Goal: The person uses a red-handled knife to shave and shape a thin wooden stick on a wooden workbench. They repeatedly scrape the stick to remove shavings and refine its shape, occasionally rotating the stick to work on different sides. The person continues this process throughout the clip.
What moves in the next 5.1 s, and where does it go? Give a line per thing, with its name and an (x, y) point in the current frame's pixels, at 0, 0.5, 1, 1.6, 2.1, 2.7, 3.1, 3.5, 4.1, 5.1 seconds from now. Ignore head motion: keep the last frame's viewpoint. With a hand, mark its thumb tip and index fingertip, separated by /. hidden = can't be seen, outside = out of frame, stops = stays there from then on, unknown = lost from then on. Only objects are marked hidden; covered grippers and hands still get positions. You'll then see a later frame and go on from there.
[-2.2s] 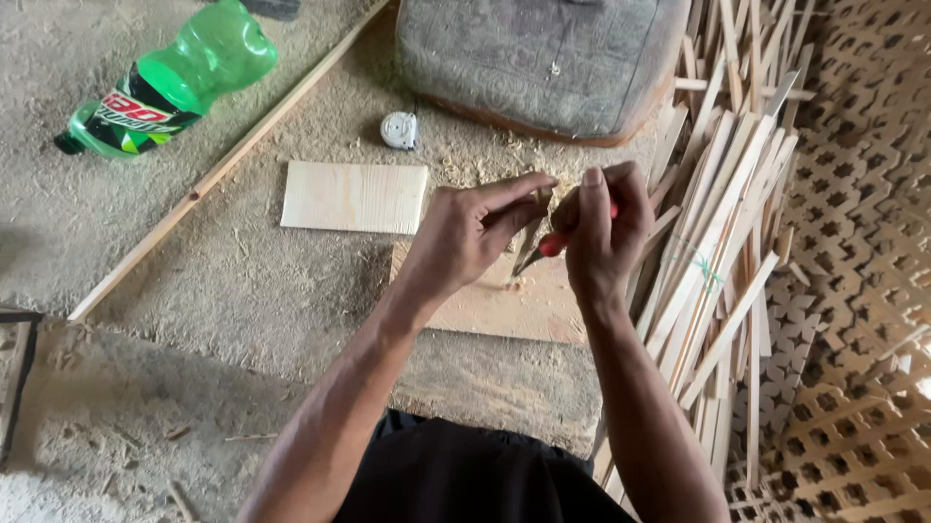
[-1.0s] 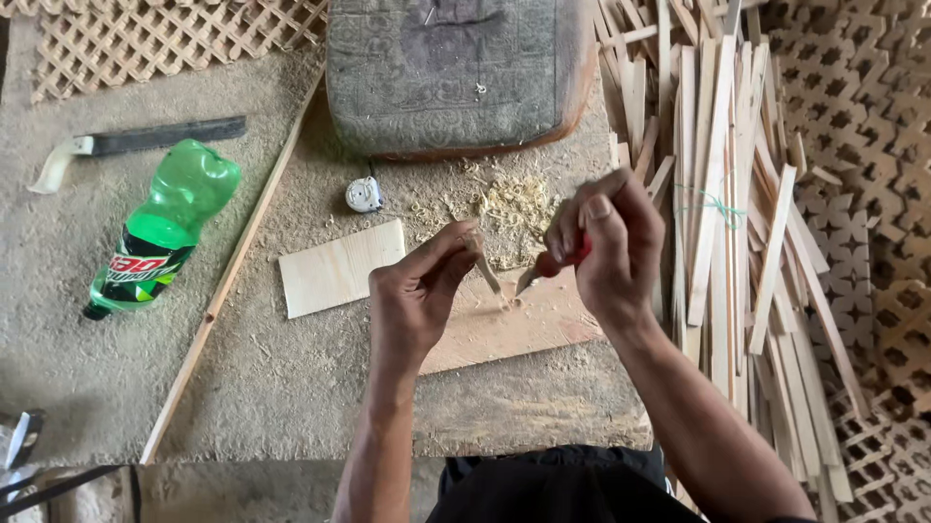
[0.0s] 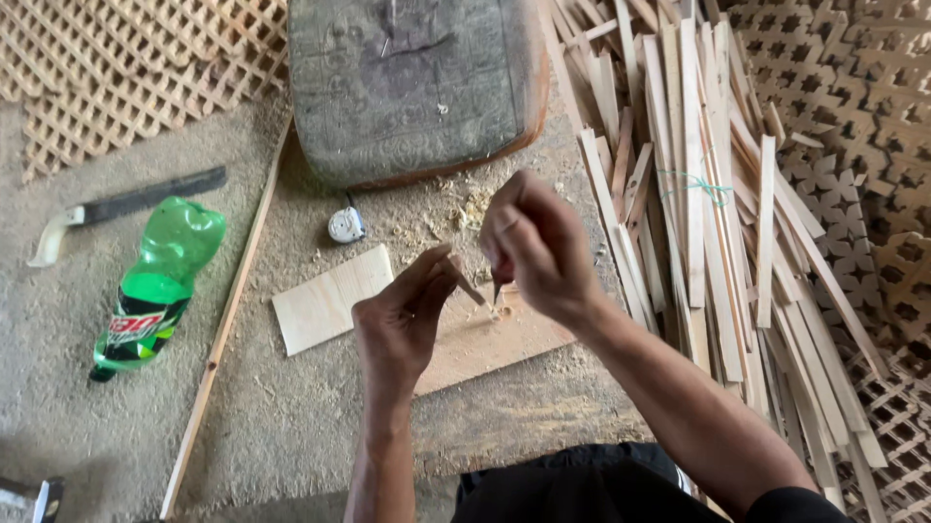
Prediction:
red-handled chisel knife: (503, 272) (502, 280) (503, 280) (505, 275) (496, 273) (509, 271) (494, 292) (491, 299) (518, 281) (498, 332)
short thin wooden stick: (464, 282) (463, 290) (461, 293) (462, 291) (453, 289) (462, 291) (463, 304) (467, 308) (464, 305) (454, 316)
left hand: (453, 279)/(451, 249) (449, 283)/(445, 251) (454, 289)/(449, 258) (458, 288)/(454, 256) (450, 286)/(446, 256) (458, 286)/(454, 259) (458, 297)/(459, 273) (466, 306)/(464, 276) (467, 298)/(464, 270) (451, 303)/(447, 272)
right hand: (503, 206)/(486, 231) (506, 221)/(491, 247) (523, 225)/(515, 246) (505, 221)/(502, 246) (525, 211)/(516, 238) (547, 213)/(539, 234) (514, 238)/(507, 262) (512, 241)/(505, 260) (566, 220)/(547, 235) (537, 327)/(530, 337)

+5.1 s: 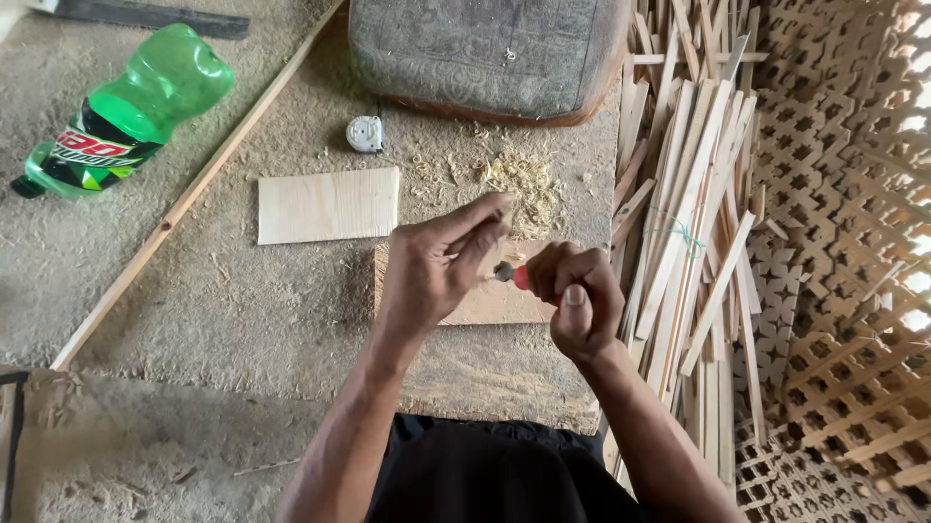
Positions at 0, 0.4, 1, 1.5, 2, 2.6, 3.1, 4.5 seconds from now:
red-handled chisel knife: (529, 278) (565, 299) (531, 351) (511, 267) (510, 242) (517, 229) (501, 243) (509, 227)
short thin wooden stick: (493, 247) (417, 276) (462, 300) (486, 237) (486, 221) (479, 225) (480, 222) (479, 215)
left hand: (494, 233)/(505, 200) (372, 282)/(368, 259) (436, 352)/(428, 353) (470, 279)/(475, 302) (473, 264)/(480, 291) (472, 256)/(476, 282) (473, 253)/(487, 278) (471, 245)/(469, 270)
right hand: (576, 282)/(555, 293) (597, 289)/(612, 304) (531, 386)/(532, 370) (508, 298)/(518, 260) (522, 289)/(504, 240) (538, 265)/(508, 232) (495, 282)/(500, 229) (507, 251)/(500, 223)

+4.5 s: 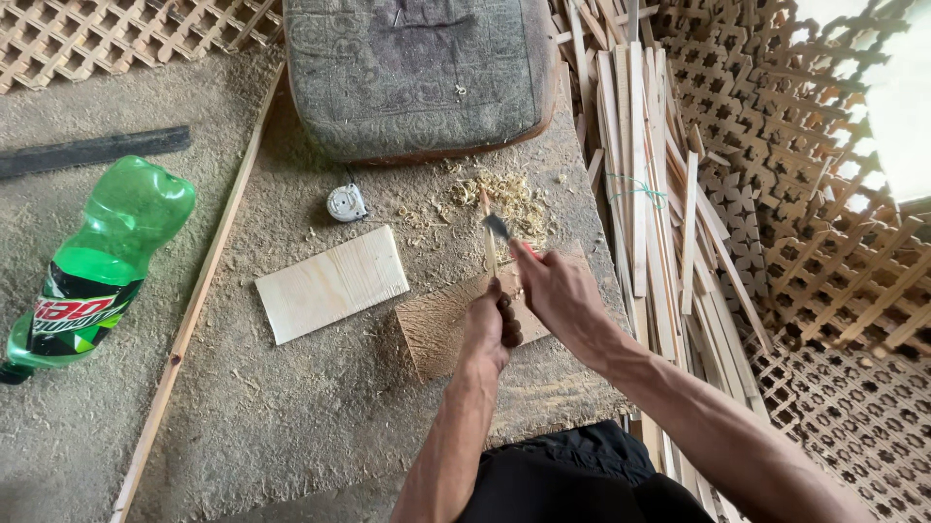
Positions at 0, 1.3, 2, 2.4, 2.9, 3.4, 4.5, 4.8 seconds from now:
red-handled chisel knife: (521, 251) (516, 272) (513, 267) (524, 245) (521, 286) (513, 262) stops
left hand: (492, 279)/(502, 304) (492, 287)/(514, 314) (493, 283)/(516, 317) (493, 279)/(516, 310) (484, 282)/(500, 316) stops
right hand: (527, 274)/(510, 250) (515, 290)/(511, 260) (516, 282)/(508, 250) (532, 271)/(519, 237) (525, 306)/(516, 273) (514, 280)/(510, 249) (514, 280)/(510, 249) (522, 278)/(512, 249)

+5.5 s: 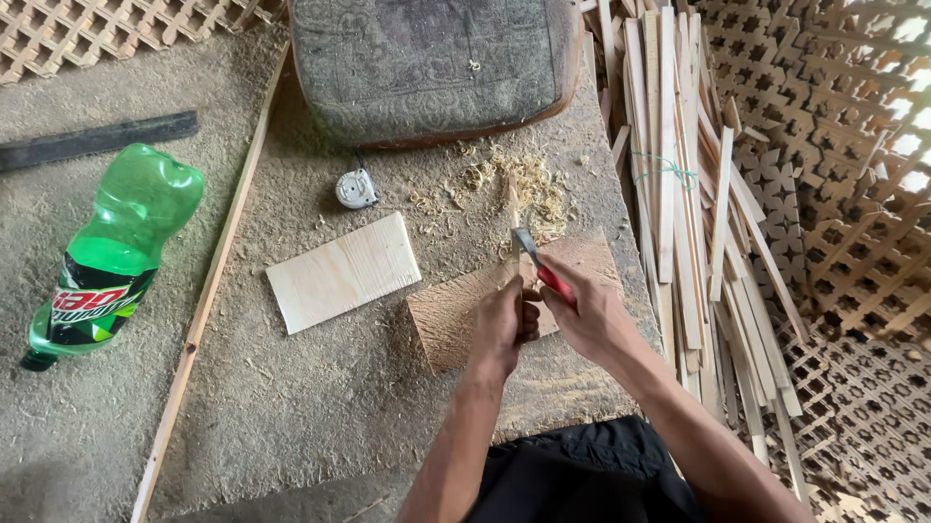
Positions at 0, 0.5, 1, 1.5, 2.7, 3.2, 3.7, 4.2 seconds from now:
red-handled chisel knife: (545, 273) (541, 280) (554, 261) (548, 280) (546, 290) (538, 241) (545, 279) (534, 242)
left hand: (516, 275)/(540, 300) (533, 287)/(538, 329) (531, 283)/(541, 325) (539, 285)/(538, 324) (531, 283)/(541, 330) (534, 273)/(546, 321) stops
right hand: (547, 294)/(538, 259) (541, 303)/(533, 268) (553, 282)/(547, 246) (556, 300)/(548, 265) (555, 315)/(545, 276) (538, 259)/(531, 229) (551, 298)/(540, 266) (538, 258)/(529, 227)

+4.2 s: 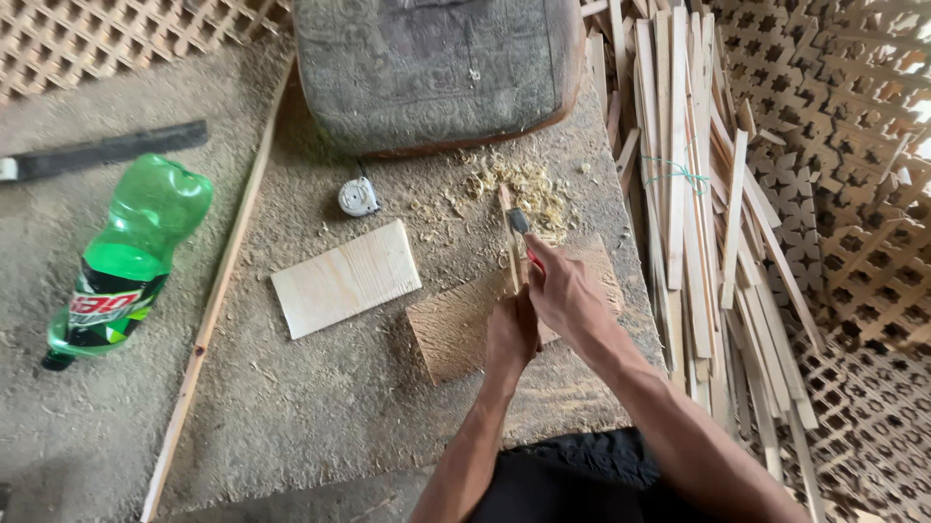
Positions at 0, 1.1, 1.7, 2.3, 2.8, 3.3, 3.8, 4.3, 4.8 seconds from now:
red-handled chisel knife: (531, 254) (530, 289) (536, 296) (537, 292) (535, 282) stops
left hand: (535, 286)/(545, 329) (501, 288)/(517, 327) (510, 281)/(528, 325) (517, 280)/(533, 334) (520, 269)/(532, 323) (516, 269)/(531, 320) (521, 288)/(535, 303) (518, 271)/(532, 327) (512, 270)/(535, 317)
right hand: (535, 270)/(526, 239) (532, 307)/(525, 276) (540, 315)/(531, 281) (544, 311)/(537, 279) (539, 297)/(533, 267) (536, 300)/(532, 268) (534, 298)/(527, 268) stops

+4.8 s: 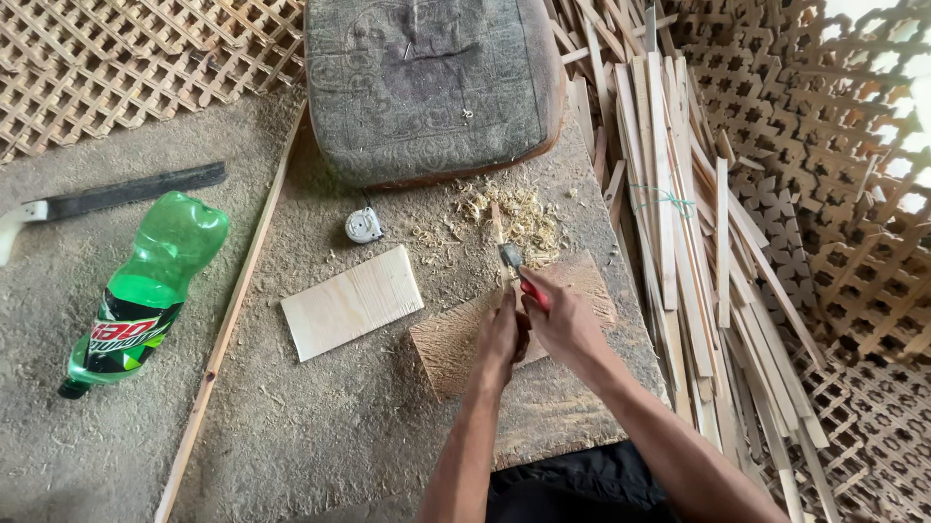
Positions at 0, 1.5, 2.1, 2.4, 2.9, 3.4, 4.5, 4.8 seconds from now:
red-handled chisel knife: (528, 288) (591, 322) (595, 325) (597, 325) (597, 318) (556, 296) (550, 284) (547, 284)
short thin wooden stick: (503, 266) (519, 271) (521, 279) (522, 279) (515, 278) (520, 266) (518, 257) (518, 257)
left hand: (508, 282)/(531, 325) (529, 330)/(506, 294) (555, 355)/(525, 300) (572, 349)/(536, 285) (537, 306)/(518, 285) (535, 301)/(526, 291) stops
right hand: (528, 301)/(520, 274) (588, 351)/(589, 305) (599, 353)/(595, 305) (601, 351)/(592, 303) (599, 342)/(584, 304) (563, 312)/(551, 283) (558, 306)/(542, 274) (558, 307)/(543, 275)

